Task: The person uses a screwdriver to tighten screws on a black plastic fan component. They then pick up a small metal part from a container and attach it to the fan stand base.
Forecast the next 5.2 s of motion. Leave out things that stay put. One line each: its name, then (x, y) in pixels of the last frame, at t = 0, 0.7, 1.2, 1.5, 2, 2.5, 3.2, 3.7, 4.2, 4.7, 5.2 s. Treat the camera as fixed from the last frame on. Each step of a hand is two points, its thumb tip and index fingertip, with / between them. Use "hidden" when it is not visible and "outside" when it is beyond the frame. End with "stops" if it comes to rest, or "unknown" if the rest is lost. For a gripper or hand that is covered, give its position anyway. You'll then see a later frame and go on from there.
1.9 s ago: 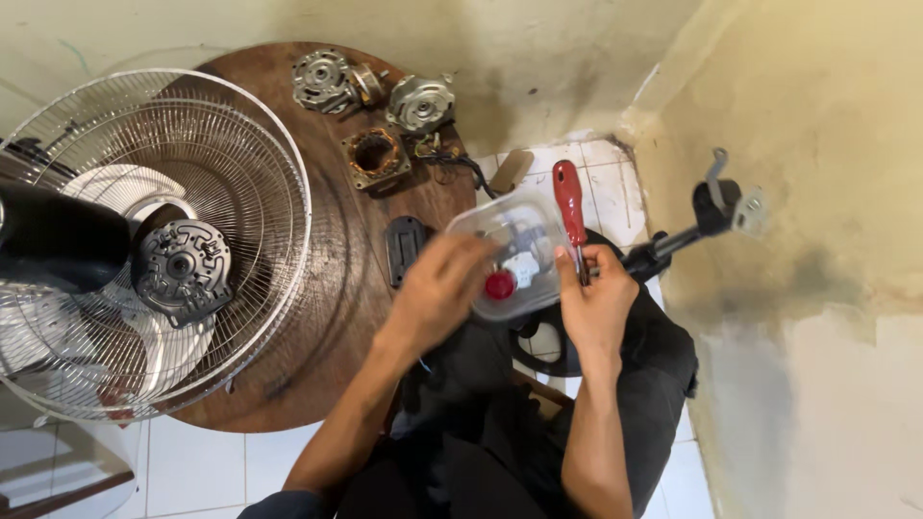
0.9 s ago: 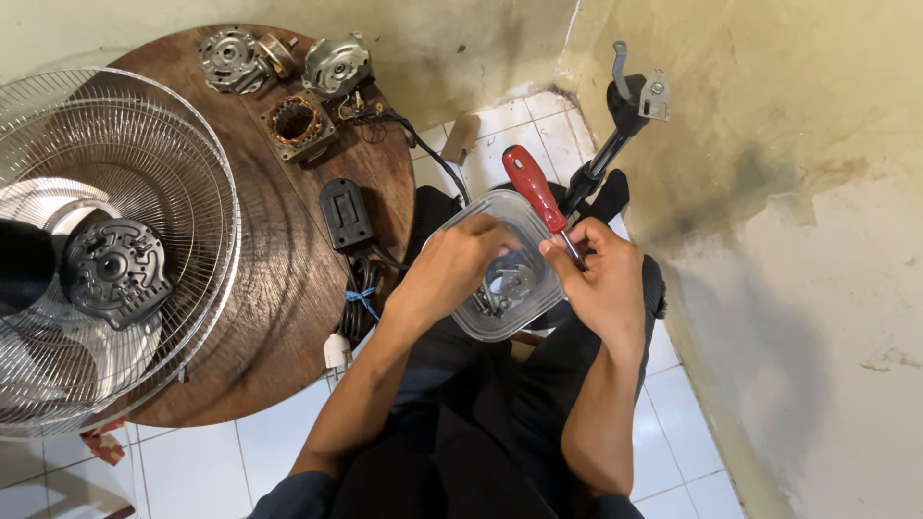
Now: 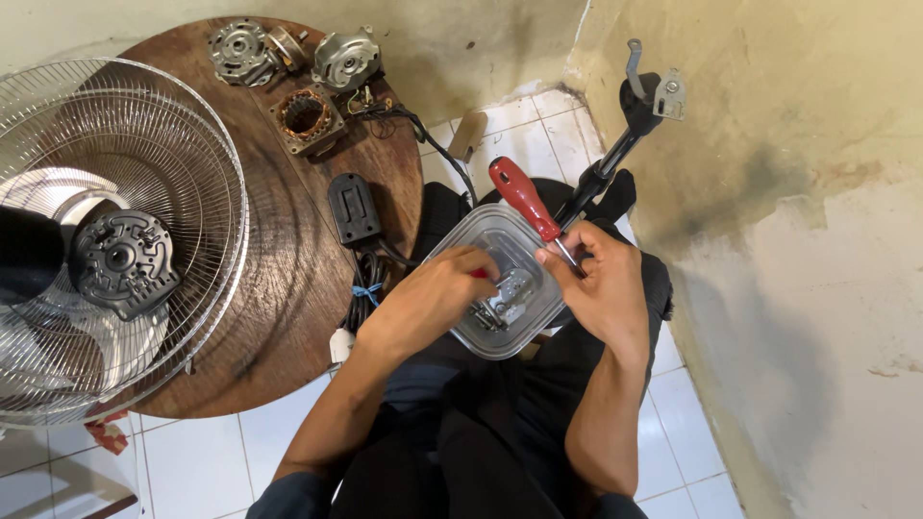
red-handled screwdriver: (534, 212) (536, 213) (545, 206) (548, 167) (416, 89) (348, 86) (436, 114) (432, 128) (461, 77) (389, 98) (379, 105)
clear plastic parts container: (498, 281) (500, 277) (505, 266) (480, 228) (322, 134) (264, 120) (357, 128) (361, 140) stops
black plastic switch housing with cord: (353, 209) (353, 209) (353, 209) (353, 209) (353, 209) (353, 209) (353, 209) (353, 209) (353, 209) (343, 217) (341, 231)
small metal screw: hidden hidden hidden (431, 202) (293, 182) (271, 210) (327, 190) (330, 182) (324, 186) (325, 181) (328, 198)
left hand: (469, 300)/(489, 295) (484, 292)/(491, 294) (505, 284)/(499, 274) (421, 203)/(420, 196) (276, 186)/(294, 186) (258, 210)/(272, 208) (317, 184)/(330, 187) (321, 181)/(330, 181) (317, 188)/(320, 187) (322, 185)/(319, 173) (328, 205)/(325, 189)
right hand: (541, 255)/(560, 259) (547, 253)/(563, 257) (551, 247)/(563, 253) (544, 212)/(557, 220) (408, 131)/(424, 139) (340, 128)/(357, 131) (419, 147)/(432, 151) (417, 150)/(438, 158) (458, 112)/(461, 120) (374, 131)/(378, 125) (369, 141)/(374, 140)

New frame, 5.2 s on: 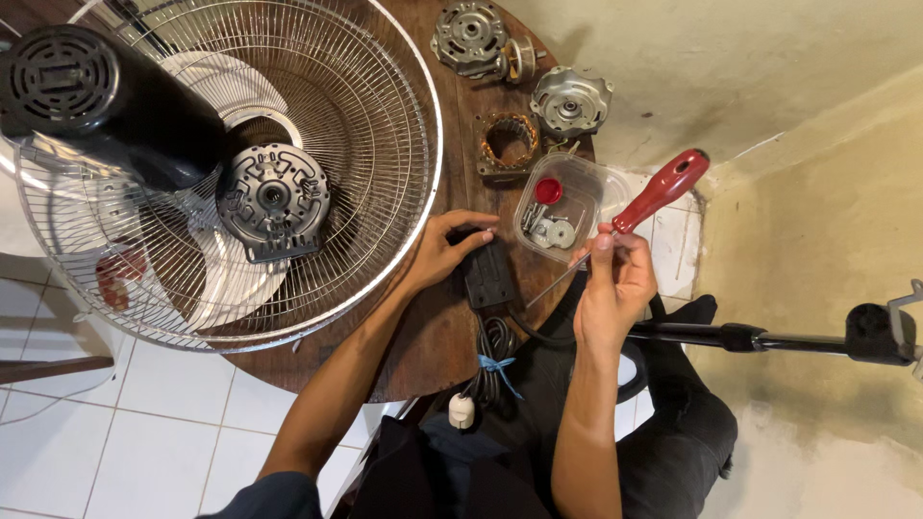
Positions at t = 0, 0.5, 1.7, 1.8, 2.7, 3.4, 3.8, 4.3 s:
red-handled screwdriver: (637, 211) (582, 193) (559, 197) (560, 196) (532, 186) (522, 176) (515, 185) (540, 196)
right hand: (603, 238)/(605, 235) (544, 202)/(555, 193) (523, 207)/(532, 197) (524, 207)/(532, 199) (505, 202)/(512, 196) (497, 210)/(495, 199) (490, 214)/(506, 215) (495, 226)/(484, 202)

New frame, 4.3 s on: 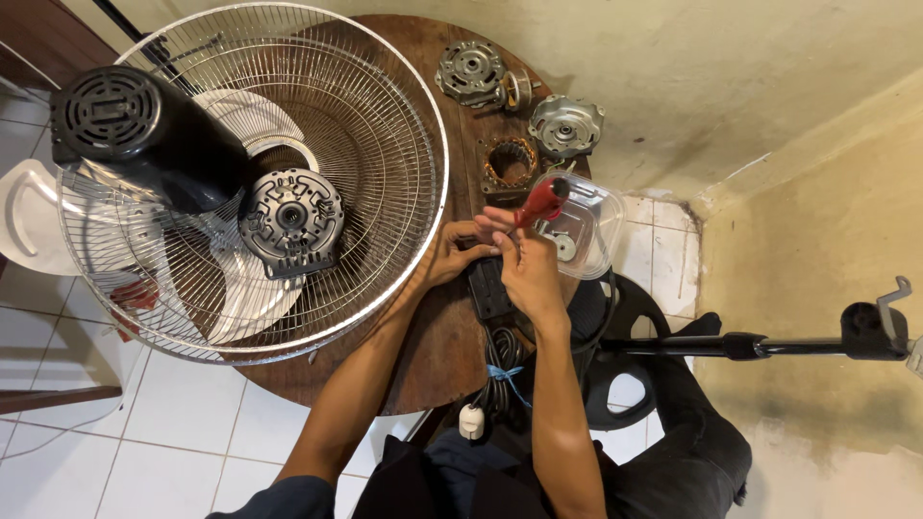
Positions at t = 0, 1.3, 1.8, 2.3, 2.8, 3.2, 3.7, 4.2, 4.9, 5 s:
red-handled screwdriver: (538, 205) (521, 198) (526, 203) (521, 195) (523, 196) (536, 215) (534, 224) (595, 263) (742, 474) (755, 486)
black plastic switch housing with cord: (489, 287) (489, 286) (493, 286) (493, 284) (493, 283) (491, 284) (488, 283) (505, 287) (587, 325) (602, 333)
left hand: (494, 254)/(502, 241) (494, 248)/(490, 240) (494, 251)/(499, 236) (494, 249)/(495, 242) (489, 261)/(501, 237) (483, 251)/(478, 239) (509, 280)/(472, 249) (501, 270)/(498, 234) (600, 328)/(595, 296) (612, 338)/(608, 304)
right hand: (498, 234)/(487, 212) (494, 233)/(497, 226) (495, 232)/(499, 222) (510, 222)/(522, 175) (493, 211)/(538, 182) (519, 224)/(550, 183) (513, 233)/(546, 192) (573, 270)/(638, 244) (738, 493)/(769, 482) (751, 507)/(779, 493)

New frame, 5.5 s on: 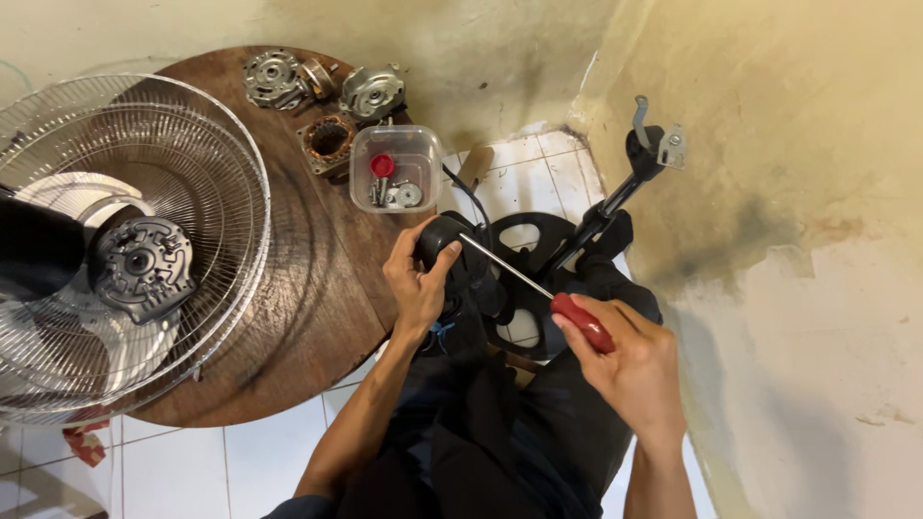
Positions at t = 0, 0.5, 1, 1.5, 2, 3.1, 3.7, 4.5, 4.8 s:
red-handled screwdriver: (562, 306) (563, 291) (551, 293) (550, 299) (552, 309) (524, 299) (537, 304) (543, 306) (547, 296)
left hand: (455, 243)/(439, 219) (452, 241)/(431, 216) (442, 237)/(424, 216) (444, 241)/(427, 216) (413, 230)/(412, 208) (436, 235)/(422, 215) (446, 238)/(426, 216) stops
right hand: (562, 320)/(579, 298) (560, 300)/(568, 283) (555, 309)/(562, 286) (542, 315)/(555, 292) (542, 317)/(560, 298) (525, 306)/(531, 296) (531, 314)/(544, 290) (532, 324)/(552, 301) (539, 303)/(551, 291)

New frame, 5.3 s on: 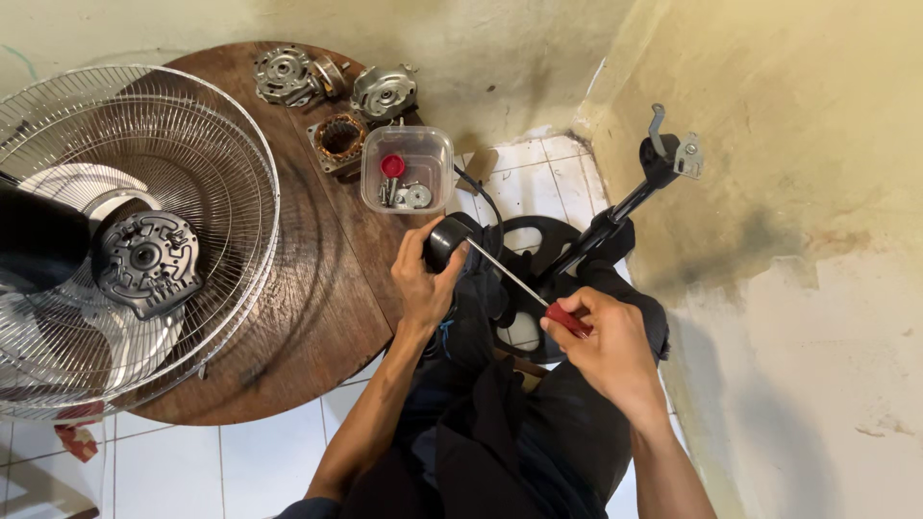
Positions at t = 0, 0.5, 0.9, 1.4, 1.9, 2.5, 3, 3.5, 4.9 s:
red-handled screwdriver: (557, 313) (553, 310) (548, 301) (558, 313) (561, 308) (566, 316) (555, 309) (571, 320) (399, 256)
black plastic switch housing with cord: (446, 245) (439, 243) (437, 243) (443, 246) (444, 247) (449, 250) (445, 248) (437, 250) (348, 256)
left hand: (464, 242)/(442, 219) (458, 242)/(438, 218) (455, 238)/(436, 217) (460, 243)/(440, 220) (464, 246)/(445, 222) (469, 251)/(448, 225) (464, 246)/(445, 224) (455, 247)/(434, 222) (347, 255)/(336, 236)
right hand: (546, 321)/(560, 314) (555, 327)/(568, 307) (549, 314)/(554, 299) (547, 331)/(566, 310) (554, 303)/(549, 317) (562, 315)/(564, 319) (552, 321)/(561, 298) (565, 327)/(562, 325) (398, 267)/(402, 257)

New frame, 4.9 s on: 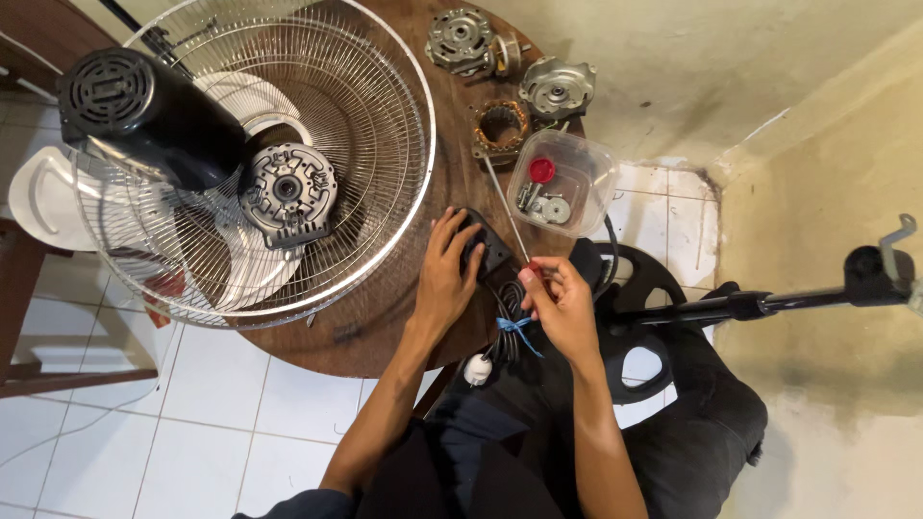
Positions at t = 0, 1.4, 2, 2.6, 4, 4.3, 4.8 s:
red-handled screwdriver: (528, 262) (630, 325) (611, 228) (588, 225) (705, 290) (808, 376) (825, 430)
metal bolt: hidden hidden hidden hidden (688, 250) (781, 337) (843, 386)
left hand: (481, 245)/(478, 222) (607, 286)/(604, 275) (541, 182)/(543, 188) (536, 173)/(540, 175) (683, 243)/(683, 228) (773, 333)/(768, 324) (816, 385)/(816, 375)
right hand: (525, 274)/(529, 263) (604, 315)/(604, 319) (591, 218)/(595, 219) (575, 211)/(582, 213) (681, 269)/(688, 259) (789, 342)/(777, 334) (836, 398)/(829, 382)

